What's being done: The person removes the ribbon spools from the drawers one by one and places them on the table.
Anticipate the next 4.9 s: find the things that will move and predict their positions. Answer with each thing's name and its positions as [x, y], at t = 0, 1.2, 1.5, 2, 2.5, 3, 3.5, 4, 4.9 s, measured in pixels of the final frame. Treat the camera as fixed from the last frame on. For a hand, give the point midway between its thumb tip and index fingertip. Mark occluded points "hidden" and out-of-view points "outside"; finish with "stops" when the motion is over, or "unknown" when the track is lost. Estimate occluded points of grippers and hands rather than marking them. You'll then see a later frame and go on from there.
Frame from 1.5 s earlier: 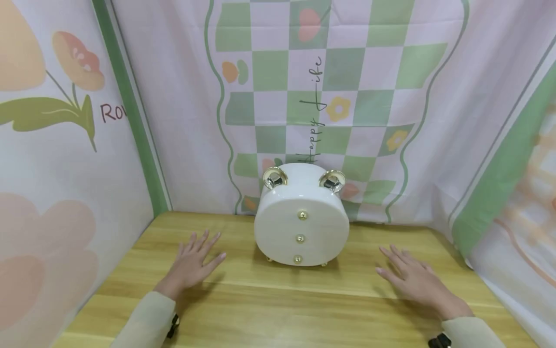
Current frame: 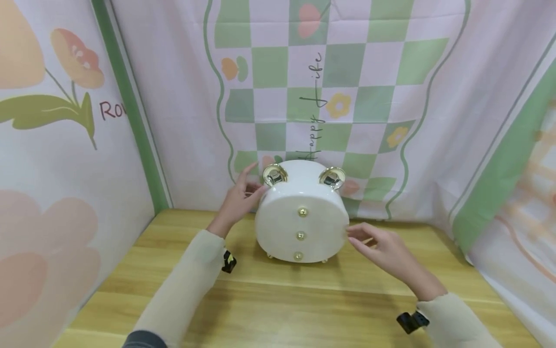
white arched drawer with gold knob: [303, 209] [298, 209] [298, 209] [297, 213] [298, 221] [300, 230] [303, 236] [303, 237] [305, 241]
right hand: [359, 236] [312, 213] [313, 213] [313, 223] [313, 236] [314, 249] [315, 262] [321, 263] [334, 223]

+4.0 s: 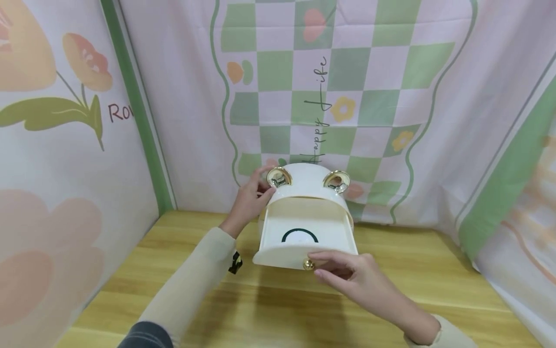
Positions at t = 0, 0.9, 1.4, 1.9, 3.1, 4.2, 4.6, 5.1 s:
dark green ribbon spool: [300, 238] [300, 238] [300, 238] [299, 238] [315, 230] [379, 219] [385, 231] [380, 248]
right hand: [325, 266] [337, 227] [322, 235] [313, 244] [327, 232] [390, 219] [397, 232] [391, 248]

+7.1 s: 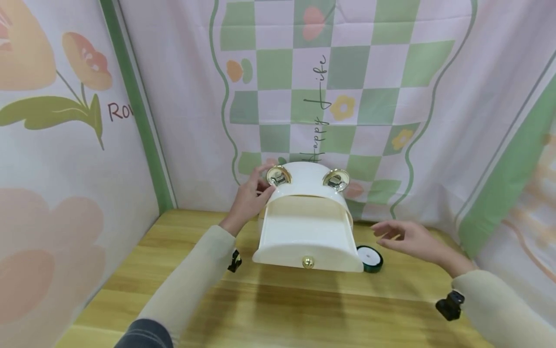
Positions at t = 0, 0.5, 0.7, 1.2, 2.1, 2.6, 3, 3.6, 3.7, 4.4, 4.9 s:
white arched drawer with gold knob: [308, 239] [308, 239] [308, 239] [308, 239] [308, 238] [306, 233] [302, 219] [299, 212] [299, 211] [305, 211] [305, 211]
right hand: [386, 237] [380, 229] [373, 231] [348, 252] [321, 268] [318, 258] [316, 235] [315, 217] [315, 216] [319, 236] [315, 241]

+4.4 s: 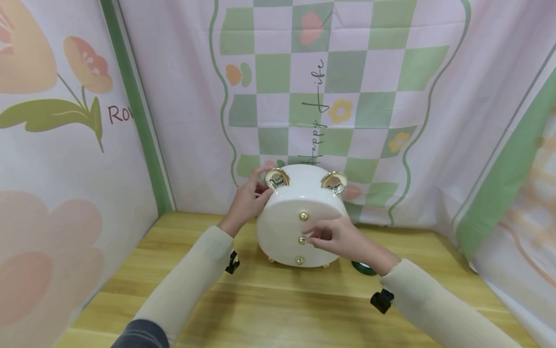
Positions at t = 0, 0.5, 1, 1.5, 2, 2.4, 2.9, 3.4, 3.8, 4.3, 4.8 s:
white rectangular drawer with gold knob: [299, 238] [298, 237] [297, 237] [298, 239] [302, 246] [304, 252] [305, 258] [306, 264] [307, 264] [308, 269] [308, 269]
right hand: [317, 238] [313, 243] [310, 241] [311, 248] [311, 263] [313, 273] [313, 285] [311, 295] [312, 297] [326, 269] [319, 254]

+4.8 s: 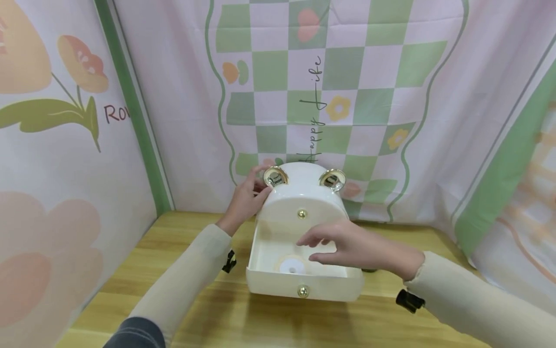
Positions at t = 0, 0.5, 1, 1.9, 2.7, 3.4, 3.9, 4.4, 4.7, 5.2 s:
cream ribbon spool: [292, 266] [292, 266] [292, 267] [301, 261] [348, 232] [383, 235] [392, 244] [394, 252] [396, 258] [397, 259]
right hand: [317, 253] [310, 261] [300, 264] [311, 263] [354, 234] [390, 234] [400, 243] [404, 253] [404, 259] [404, 259]

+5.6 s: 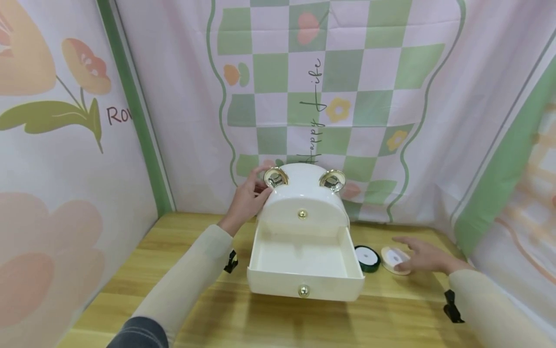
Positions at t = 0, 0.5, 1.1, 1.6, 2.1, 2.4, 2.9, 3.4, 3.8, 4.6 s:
right hand: [405, 253] [403, 239] [395, 234] [379, 240] [355, 261] [341, 279] [324, 299] [313, 296] [312, 293] [314, 285]

